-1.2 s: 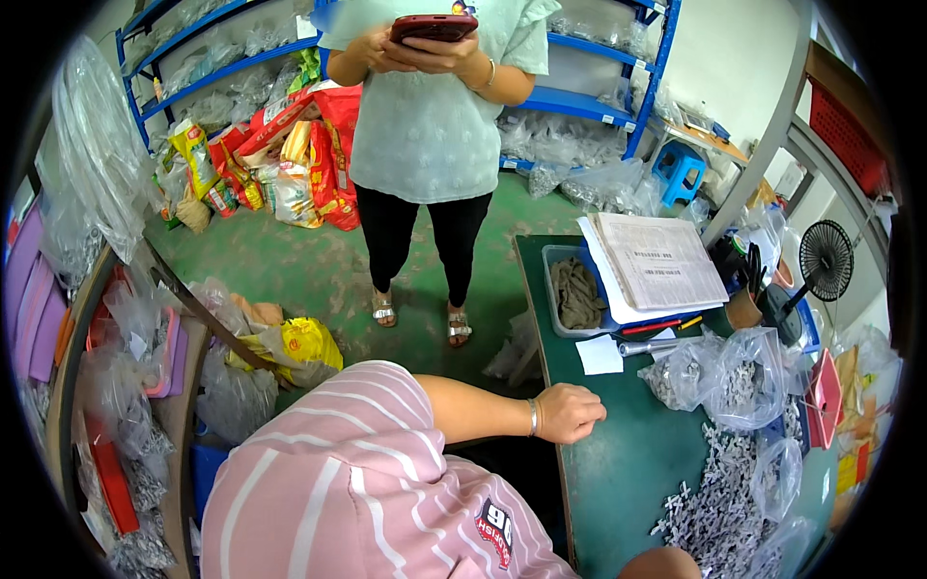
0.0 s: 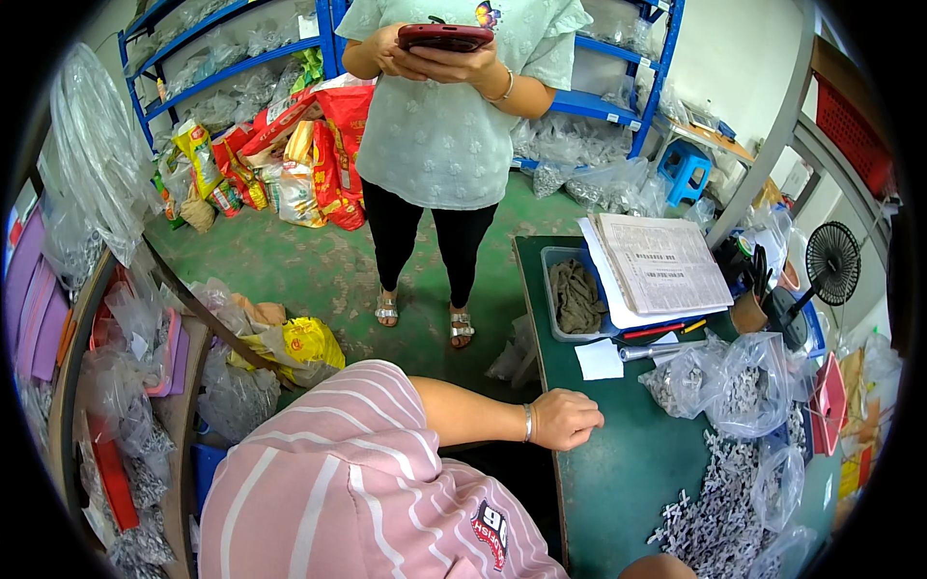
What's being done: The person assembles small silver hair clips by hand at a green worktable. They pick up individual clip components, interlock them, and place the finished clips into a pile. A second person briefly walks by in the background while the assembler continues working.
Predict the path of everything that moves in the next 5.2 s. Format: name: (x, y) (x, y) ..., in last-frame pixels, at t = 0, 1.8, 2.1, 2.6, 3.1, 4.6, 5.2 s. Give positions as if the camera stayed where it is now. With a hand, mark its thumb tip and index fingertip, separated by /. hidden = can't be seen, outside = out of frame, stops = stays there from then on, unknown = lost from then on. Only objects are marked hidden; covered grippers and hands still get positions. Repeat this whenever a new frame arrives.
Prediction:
right hand: (589, 575)/(591, 557) (549, 530)/(521, 509) (537, 543)/(513, 516) (525, 546)/(515, 530) (573, 488)/(561, 480) (648, 533)/(666, 510) (618, 543)/(647, 523)

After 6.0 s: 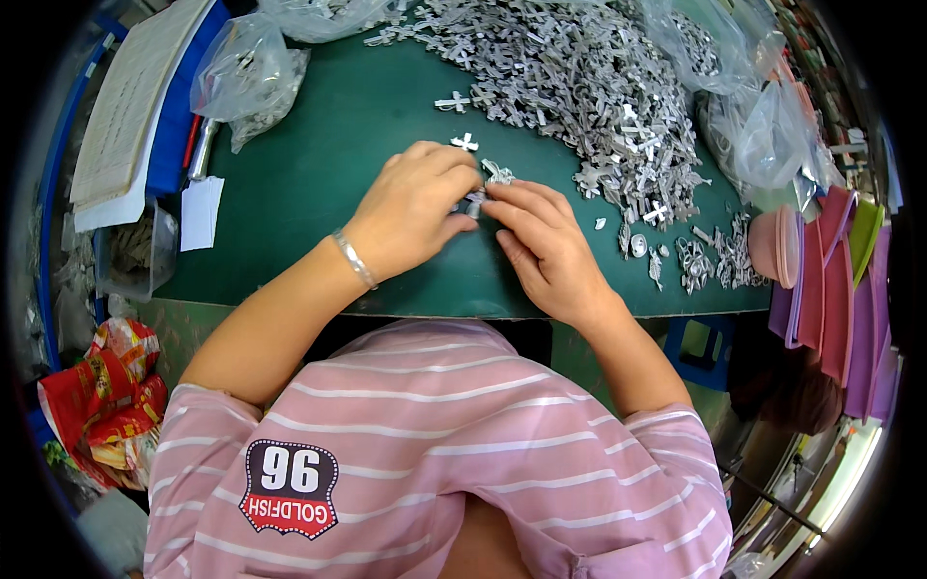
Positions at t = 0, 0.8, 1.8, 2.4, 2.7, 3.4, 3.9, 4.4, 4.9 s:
large ornate silver cross clip: hidden (590, 170) (585, 199) (528, 229) (545, 224) (528, 232) (520, 230) stops
large ornate silver cross clip: hidden hidden hidden hidden hidden hidden hidden (548, 165) (600, 175)
bunch of small silver cross clips: (474, 201) (415, 208) (401, 198) stops
left hand: (463, 218)/(472, 182) (429, 212)/(432, 196) (501, 168)/(551, 189) (491, 160)/(561, 199) (499, 165)/(565, 200) (499, 160)/(562, 187) (491, 164)/(544, 187) stops
right hand: (503, 240)/(491, 210) (594, 186)/(596, 167) (603, 200)/(587, 187) (544, 246)/(553, 215) (560, 237)/(572, 221) (629, 145)/(631, 142) (587, 160)/(590, 153) (564, 175)/(565, 166) (606, 175)/(597, 158)

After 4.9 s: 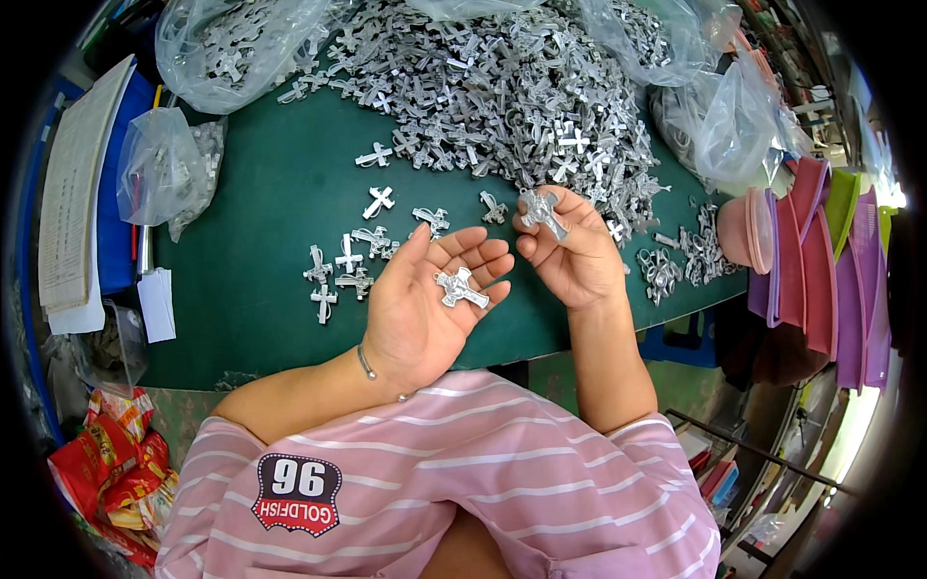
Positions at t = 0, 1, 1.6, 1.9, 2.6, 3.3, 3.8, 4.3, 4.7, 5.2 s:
large ornate silver cross clip: (542, 213) (461, 278) (454, 270) (455, 267) (454, 270) (454, 271) (467, 277) hidden hidden hidden
large ornate silver cross clip: hidden hidden hidden hidden (594, 98) (620, 118) (495, 264) hidden hidden hidden
small silver cross clip: (492, 208) (492, 208) (492, 208) (492, 208) (492, 208) (492, 208) (492, 208) (492, 208) (493, 213) (484, 289)
left hand: (415, 223)/(481, 234) (444, 242)/(482, 229) (433, 238)/(475, 225) (435, 238)/(471, 227) (435, 239)/(474, 230) (435, 237)/(474, 231) (447, 236)/(495, 232) (215, 27)/(256, 14) (346, 158)/(372, 150) (348, 289)/(340, 245)
right hand: (548, 211)/(537, 194) (606, 69)/(606, 67) (567, 162)/(566, 156) (593, 97)/(605, 94) (600, 94)/(604, 88) (637, 122)/(620, 96) (531, 255)/(525, 249) (570, 246)/(562, 243) (502, 225)/(507, 211) (550, 255)/(545, 233)

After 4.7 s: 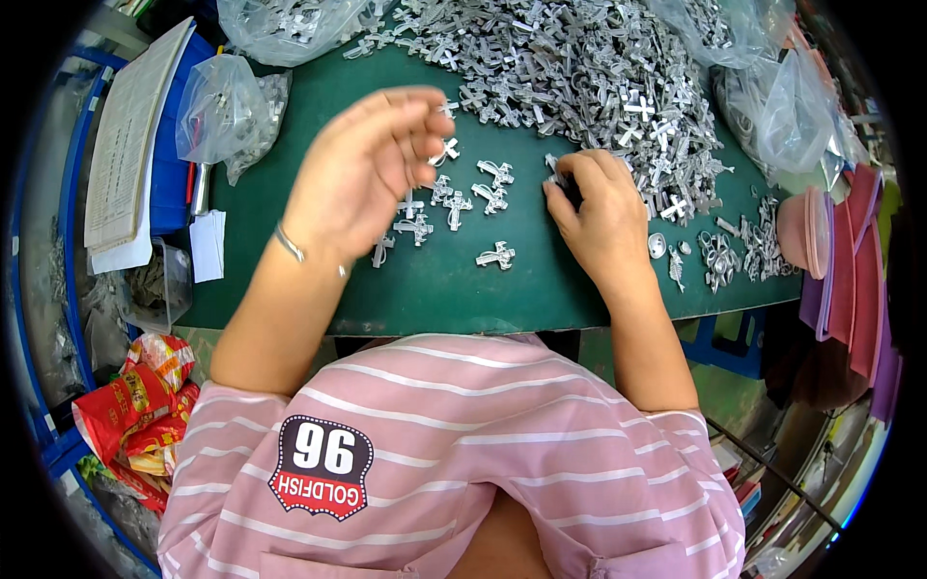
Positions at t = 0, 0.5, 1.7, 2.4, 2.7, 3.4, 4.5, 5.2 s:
silver fishbone clip: hidden hidden (523, 255) (525, 156) hidden hidden hidden hidden
silver feather-shaped clip: hidden hidden hidden hidden hidden (602, 233) (528, 290) (521, 284)
small silver cross clip: (556, 171) (541, 244) stops
small silver cross clip: (594, 182) (594, 181) (539, 175) stops
bunch of small silver cross clips: (403, 227) (401, 217) hidden hidden hidden hidden (423, 212) (423, 212)
left hand: (409, 103)/(435, 99) (403, 240)/(399, 194) (497, 241)/(503, 226) (444, 190)/(462, 183) (429, 187)/(438, 173) (481, 248)/(484, 209) (498, 278)/(498, 269) (497, 278)/(501, 265)
right hand: (565, 188)/(569, 174) (611, 223)/(607, 199) (552, 268)/(555, 250) (562, 149)/(559, 147) (635, 10)/outside (614, 261)/(617, 240) (660, 188)/(683, 179) (627, 217)/(623, 187)

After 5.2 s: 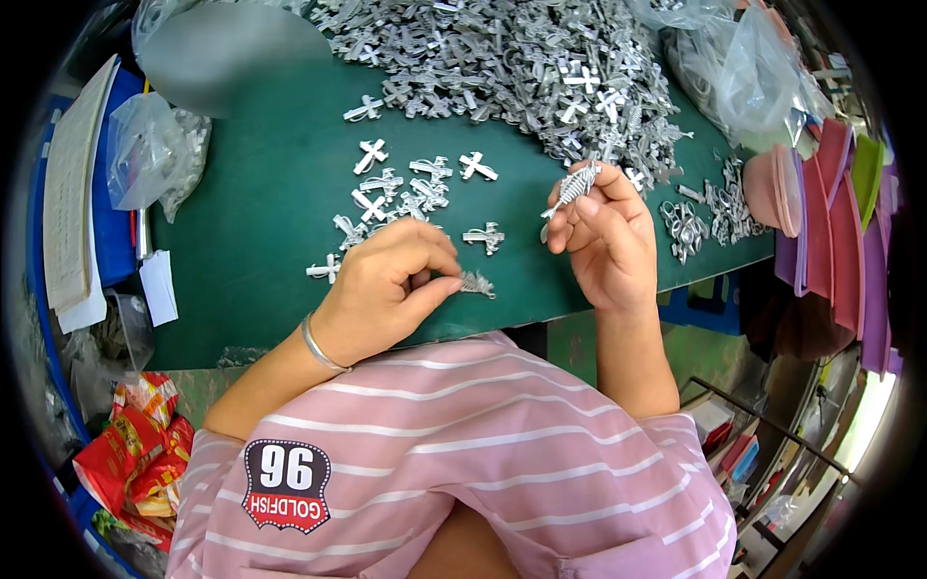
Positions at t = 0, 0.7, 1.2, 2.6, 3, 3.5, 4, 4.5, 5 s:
silver feather-shaped clip: (474, 284) (470, 280) (470, 280) (657, 240) (647, 240) stops
silver fishbone clip: (574, 187) (463, 230) (446, 104) hidden hidden hidden hidden hidden hidden
small silver cross clip: (484, 236) (484, 236) (484, 236) (484, 236) (484, 236) (464, 272) (438, 223) (446, 250) (454, 274)
small silver cross clip: (478, 166) (478, 166) (478, 166) (478, 166) (478, 166) (478, 166) (481, 195) (488, 208) (496, 223)
left hand: (447, 280)/(450, 267) (434, 244)/(436, 220) (398, 208)/(399, 191) (417, 253)/(420, 247) (389, 232)/(388, 219) (405, 225)/(459, 238) (321, 192)/(430, 194) unknown
right hand: (581, 201)/(573, 169) (507, 231)/(499, 216) (495, 79)/(490, 74) (651, 254)/(658, 238) (556, 255)/(558, 229) (484, 274)/(475, 237) (497, 202)/(493, 175) (486, 233)/(490, 219) (517, 203)/(502, 196)

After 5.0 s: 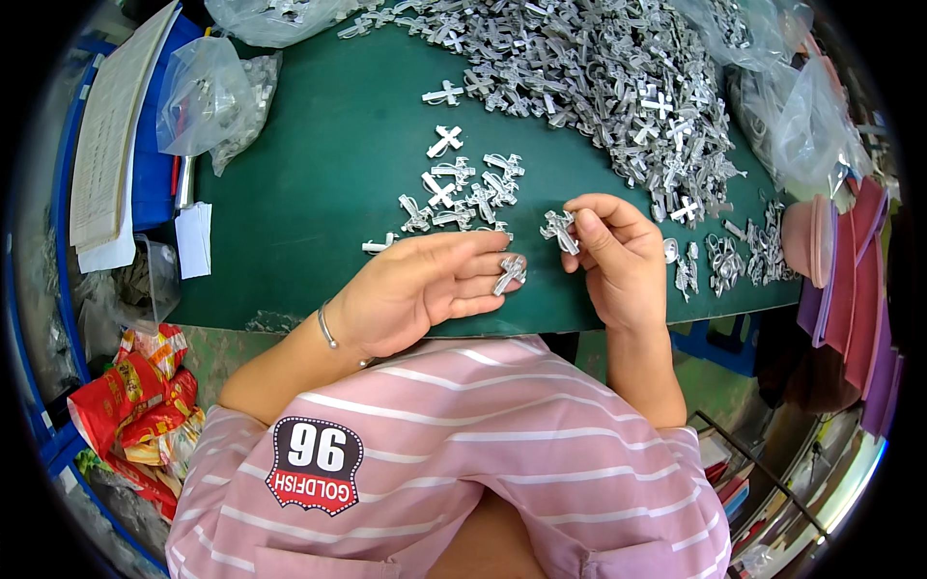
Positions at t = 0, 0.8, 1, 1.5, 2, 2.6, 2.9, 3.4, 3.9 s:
small silver cross clip: (559, 229) (503, 263) (448, 239) (467, 247) (479, 242) (479, 246) (472, 260) (179, 80) hidden
left hand: (456, 221)/(504, 241) (432, 208)/(504, 239) (385, 190)/(470, 212) (447, 238)/(476, 214) (448, 235)/(463, 229) (446, 230)/(462, 229) (458, 234)/(478, 234) (183, 89)/(185, 71) (443, 236)/(453, 202)
right hand: (580, 213)/(566, 204) (544, 254)/(536, 240) (536, 227)/(534, 217) (496, 256)/(496, 239) (507, 246)/(493, 235) (503, 258)/(492, 245) (494, 275)/(492, 263) (546, 232)/(542, 219) (506, 252)/(512, 235)

